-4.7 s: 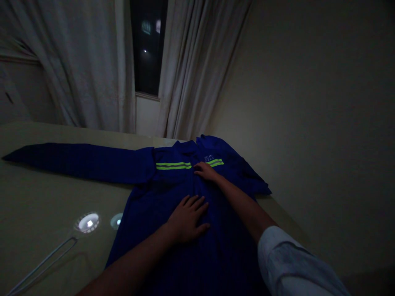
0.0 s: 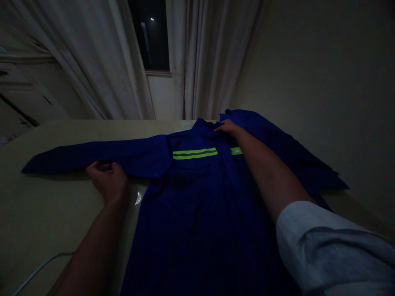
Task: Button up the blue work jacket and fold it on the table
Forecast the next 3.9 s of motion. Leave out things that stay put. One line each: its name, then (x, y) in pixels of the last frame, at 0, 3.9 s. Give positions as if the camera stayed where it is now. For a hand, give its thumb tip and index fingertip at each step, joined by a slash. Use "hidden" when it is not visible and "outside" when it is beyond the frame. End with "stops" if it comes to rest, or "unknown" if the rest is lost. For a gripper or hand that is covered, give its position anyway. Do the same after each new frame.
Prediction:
blue work jacket with green stripes: (207, 201) (231, 220)
left hand: (118, 166)/(103, 162) (150, 159)/(149, 161)

